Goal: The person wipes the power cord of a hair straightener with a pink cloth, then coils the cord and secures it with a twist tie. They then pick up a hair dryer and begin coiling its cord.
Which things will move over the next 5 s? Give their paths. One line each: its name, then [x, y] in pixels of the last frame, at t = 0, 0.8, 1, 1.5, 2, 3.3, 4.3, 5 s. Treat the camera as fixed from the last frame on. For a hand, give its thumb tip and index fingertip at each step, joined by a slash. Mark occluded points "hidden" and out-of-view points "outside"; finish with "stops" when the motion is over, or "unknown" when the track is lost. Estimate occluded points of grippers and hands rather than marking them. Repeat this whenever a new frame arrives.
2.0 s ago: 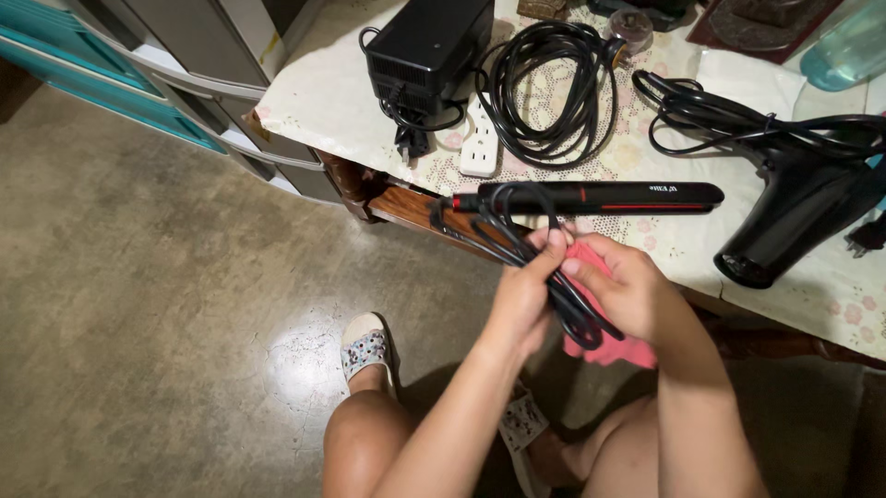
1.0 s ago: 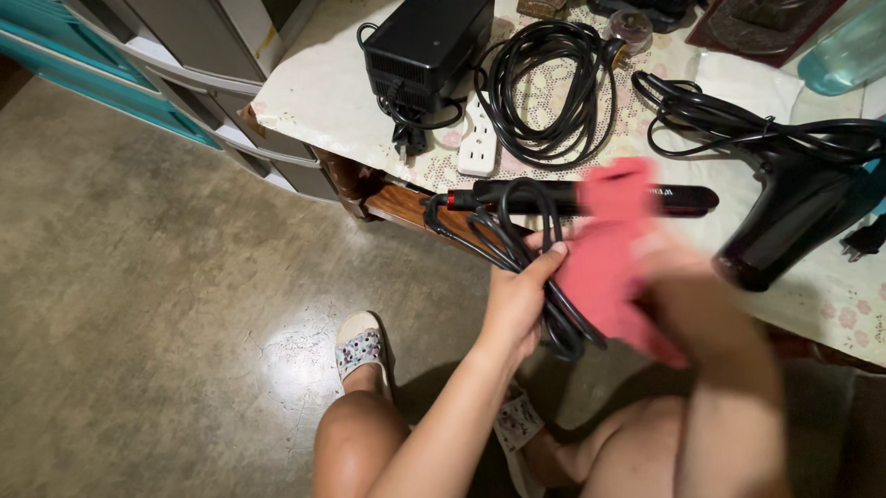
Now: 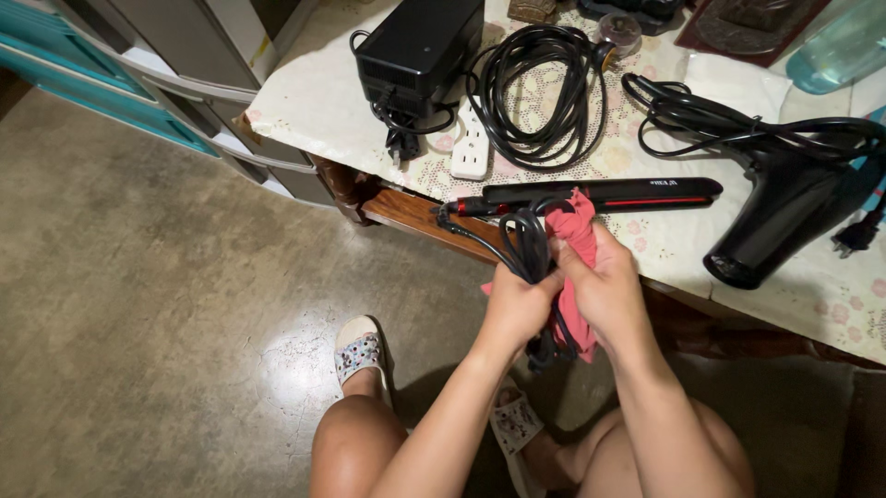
pink cloth: [573, 263] [612, 256] [514, 234] [534, 237] [554, 227] [538, 230] [522, 230] [534, 251]
bundled black straightener cord: [540, 277] [528, 272] [514, 279] [513, 273] [527, 271] [521, 281] [507, 287] [505, 294]
left hand: [565, 270]/[564, 244] [541, 245]/[542, 243] [538, 248]/[525, 226] [532, 283]/[501, 226] [542, 284]/[493, 224] [526, 293]/[465, 235] [519, 286]/[486, 217] [513, 296]/[498, 227]
right hand: [561, 246]/[555, 224] [659, 210]/[642, 184] [518, 260]/[532, 209] [527, 234]/[534, 220] [564, 204]/[555, 215] [537, 220]/[529, 212] [539, 216]/[542, 186] [535, 225]/[530, 200]

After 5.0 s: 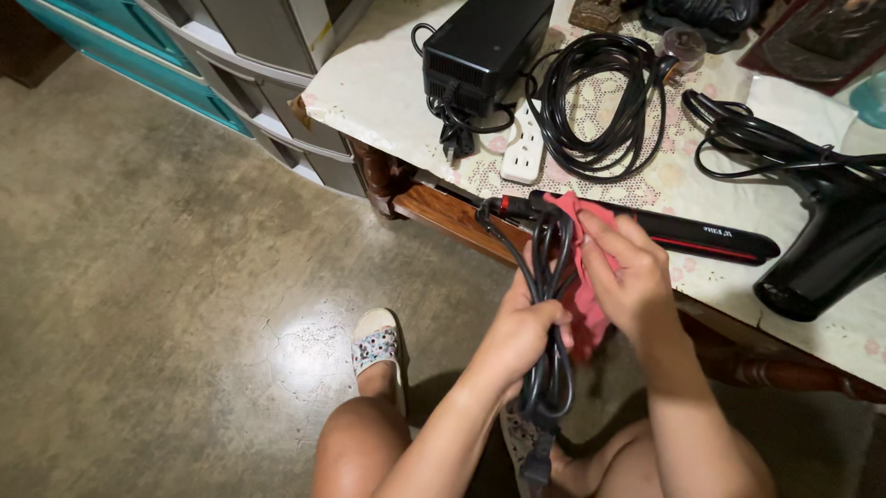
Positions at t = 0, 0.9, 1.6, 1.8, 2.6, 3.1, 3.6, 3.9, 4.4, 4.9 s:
pink cloth: [584, 270] [566, 268] [594, 291] [643, 286] [582, 344] [577, 336] [576, 357] [638, 369] [562, 297] [569, 310]
bundled black straightener cord: [550, 311] [545, 307] [558, 301] [554, 292] [552, 293] [552, 292] [553, 289] [562, 293] [543, 292] [546, 297]
left hand: [559, 314]/[547, 242] [560, 310]/[561, 256] [573, 300]/[578, 261] [571, 283]/[569, 247] [547, 255]/[550, 241] [551, 250]/[558, 240] [547, 252]/[554, 252] [549, 254]/[552, 243] [541, 266]/[562, 263] [548, 266]/[575, 265]
right hand: [588, 244]/[585, 218] [573, 266]/[566, 249] [585, 278]/[574, 260] [658, 236]/[645, 213] [582, 320]/[576, 311] [580, 348]/[579, 342] [588, 367]/[574, 354] [648, 315]/[622, 281] [573, 321]/[558, 289] [583, 325]/[567, 295]

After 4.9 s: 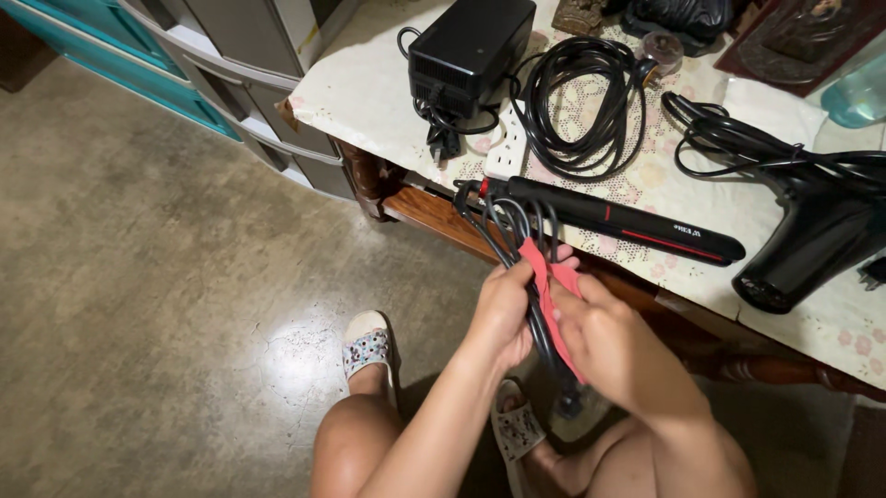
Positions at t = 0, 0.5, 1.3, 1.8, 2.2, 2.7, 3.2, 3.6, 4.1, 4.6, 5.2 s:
pink cloth: [551, 297] [638, 267] [597, 317] [608, 356] [634, 352] [615, 301] [614, 342] [607, 335] [620, 330] [588, 253] [614, 268]
bundled black straightener cord: [530, 286] [536, 284] [528, 277] [525, 280] [515, 272] [527, 284] [535, 274] [535, 276] [538, 274] [537, 275] [510, 274]
left hand: [531, 256]/[557, 254] [533, 245]/[557, 257] [526, 220]/[529, 244] [542, 235]/[535, 238] [517, 229]/[518, 231] [539, 255]/[525, 247] [575, 265]/[552, 245] [581, 267]/[564, 241] [581, 260]/[559, 236] [564, 259]/[564, 259] [522, 237]/[523, 238]
right hand: [564, 311]/[549, 283] [668, 229]/[670, 194] [582, 313]/[566, 299] [602, 365]/[581, 365] [602, 358]/[597, 352] [658, 243]/[646, 243] [587, 279]/[589, 257] [583, 291]/[590, 263] [623, 279]/[613, 256] [579, 254]/[599, 219] [628, 234]/[646, 220]

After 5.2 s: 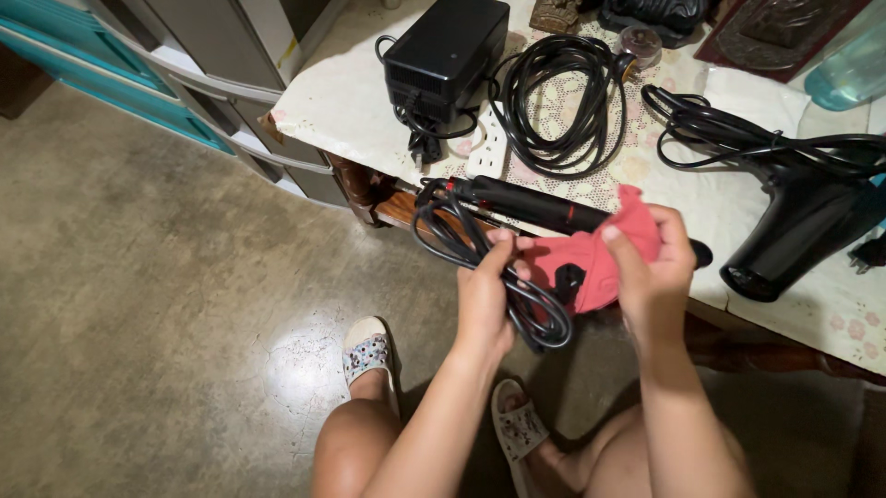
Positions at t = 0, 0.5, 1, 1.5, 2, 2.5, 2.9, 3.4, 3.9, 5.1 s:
pink cloth: [598, 263] [599, 287] [618, 280] [592, 302] [600, 285] [592, 291] [583, 311] [574, 313] [457, 394] [598, 464]
black and red hair straightener: [574, 217] [574, 217] [574, 217] [422, 304] [403, 287] [402, 315] [388, 318] [396, 317] [432, 297] [703, 383]
bundled black straightener cord: [496, 273] [485, 263] [490, 267] [485, 271] [477, 285] [467, 293] [465, 293] [463, 299] [570, 356] [451, 444]
left hand: [506, 235]/[507, 237] [491, 227]/[493, 234] [495, 227]/[495, 238] [453, 230]/[470, 243] [447, 249]/[468, 271] [440, 255]/[461, 282] [455, 251]/[460, 278] [461, 248]/[466, 273] [603, 432]/[601, 421] [459, 437]/[476, 416]
right hand: [610, 229]/[628, 215] [614, 240]/[595, 248] [655, 223]/[674, 209] [633, 252]/[651, 221] [620, 234]/[634, 214] [598, 249]/[627, 210] [604, 254]/[611, 226] [564, 258]/[560, 243] [529, 263]/[485, 284] [699, 304]/[657, 365]

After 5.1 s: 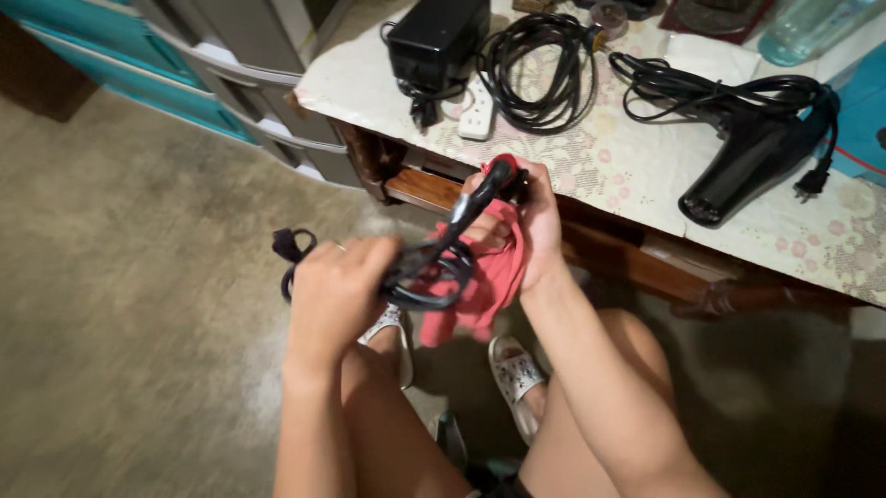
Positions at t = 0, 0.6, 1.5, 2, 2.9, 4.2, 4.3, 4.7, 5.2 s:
pink cloth: [482, 277] [494, 338] [544, 274] [545, 249] [446, 214] [488, 229] [511, 214] [459, 200] [489, 217]
black and red hair straightener: [509, 183] [516, 213] [521, 154] [467, 113] stops
bundled black straightener cord: [381, 277] [411, 260] [426, 223] [431, 205] [423, 209] [422, 209] [428, 212] [427, 213] [445, 215]
left hand: [388, 276]/[393, 252] [404, 268]/[408, 227] [425, 208]/[428, 208] [443, 200]/[444, 193] [421, 182]/[435, 172] [416, 173]/[421, 176] [414, 175]/[418, 179] [422, 180]/[436, 174] [429, 180]/[445, 167]
right hand: [523, 157]/[501, 197] [546, 182]/[495, 185] [561, 204]/[550, 205] [462, 238]/[471, 191] [440, 211]/[434, 160] [513, 222]/[492, 213] [536, 214]/[513, 206] [465, 227]/[458, 207] [476, 213]/[464, 217]

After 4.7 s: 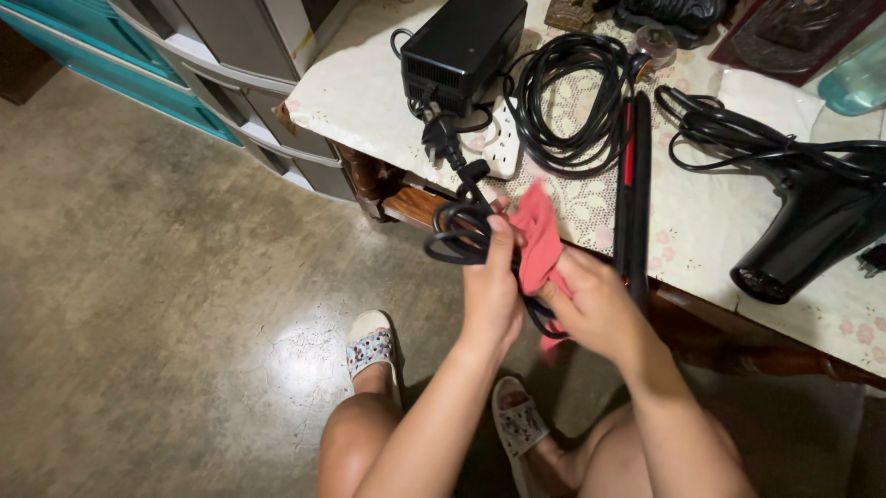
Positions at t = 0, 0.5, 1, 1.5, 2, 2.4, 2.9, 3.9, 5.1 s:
pink cloth: [540, 249] [572, 273] [572, 265] [568, 258] [570, 236] [556, 236] [572, 229] [602, 212] [591, 316]
bundled black straightener cord: [498, 260] [524, 273] [528, 275] [529, 274] [525, 265] [515, 260] [535, 261] [553, 246] [543, 260]
left hand: [501, 220]/[515, 210] [514, 228]/[532, 207] [528, 230]/[545, 212] [519, 232]/[539, 216] [521, 224]/[538, 212] [528, 231]/[539, 214] [550, 237]/[562, 225] [557, 252]/[555, 224] [551, 227]/[540, 221]
right hand: [543, 285]/[536, 257] [558, 266]/[539, 265] [560, 264]/[542, 253] [554, 269]/[538, 241] [578, 234]/[573, 213] [548, 298]/[536, 269] [571, 261]/[564, 251] [580, 239]/[571, 230] [587, 289]/[587, 262]

